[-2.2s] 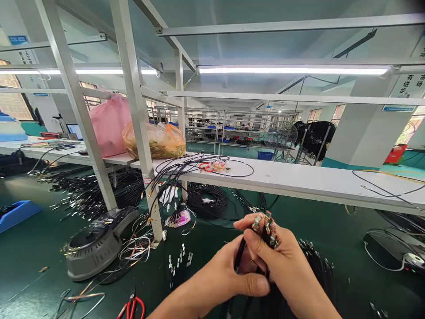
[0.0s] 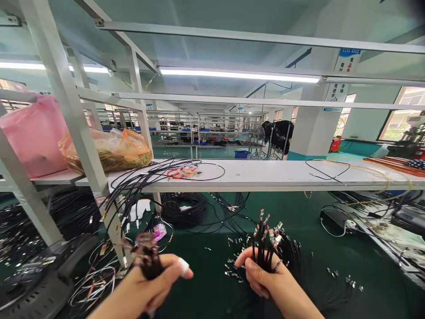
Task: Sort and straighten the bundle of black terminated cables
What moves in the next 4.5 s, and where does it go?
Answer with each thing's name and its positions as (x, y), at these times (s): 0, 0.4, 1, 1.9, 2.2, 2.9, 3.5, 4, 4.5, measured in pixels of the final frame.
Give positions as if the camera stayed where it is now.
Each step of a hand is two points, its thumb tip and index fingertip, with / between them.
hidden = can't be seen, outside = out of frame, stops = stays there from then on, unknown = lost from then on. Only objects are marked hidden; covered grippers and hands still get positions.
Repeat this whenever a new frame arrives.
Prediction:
bundle of black terminated cables: (264, 253) (233, 282) (206, 283) (229, 268) (224, 282) (223, 279) (223, 277) (220, 254) (220, 271)
left hand: (189, 265)/(193, 284) (215, 262)/(228, 242) (231, 294)/(232, 314) (218, 270)/(219, 290) (223, 282)/(235, 249) (240, 316)/outside outside (208, 241)/(212, 261) (214, 212)/(224, 226)
right hand: (245, 258)/(238, 266) (214, 299)/(215, 289) (204, 258)/(202, 262) (213, 270)/(206, 261) (209, 280)/(209, 285) (233, 247)/(222, 236) (227, 267)/(234, 278) (219, 275)/(218, 251) (211, 285)/(220, 300)

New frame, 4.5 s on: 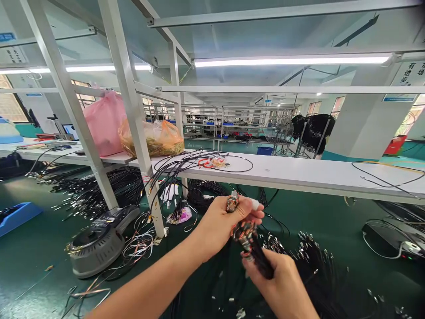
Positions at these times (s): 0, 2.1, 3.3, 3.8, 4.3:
bundle of black terminated cables: (256, 253) (169, 203) (258, 234) (260, 253) (288, 233)
left hand: (255, 197)/(263, 212) (168, 110)/(181, 125) (258, 199)/(247, 197) (330, 179)/(306, 183) (243, 270)/(238, 265)
right hand: (242, 263)/(251, 278) (301, 245)/(284, 249) (275, 259)/(259, 250) (229, 253)/(225, 256) (278, 209)/(271, 227)

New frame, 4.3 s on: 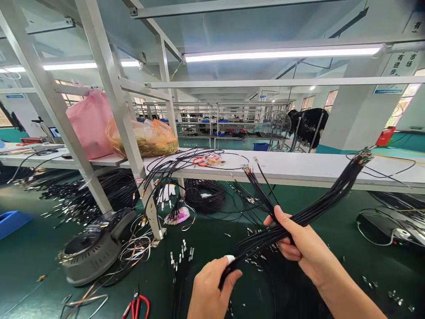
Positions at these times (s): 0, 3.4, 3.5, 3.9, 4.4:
bundle of black terminated cables: (286, 230) (282, 223) (282, 219) (281, 220) (286, 218)
right hand: (274, 206)/(268, 225) (279, 190)/(271, 210) (280, 190)/(272, 210) (280, 191)/(273, 210) (290, 187)/(279, 207)

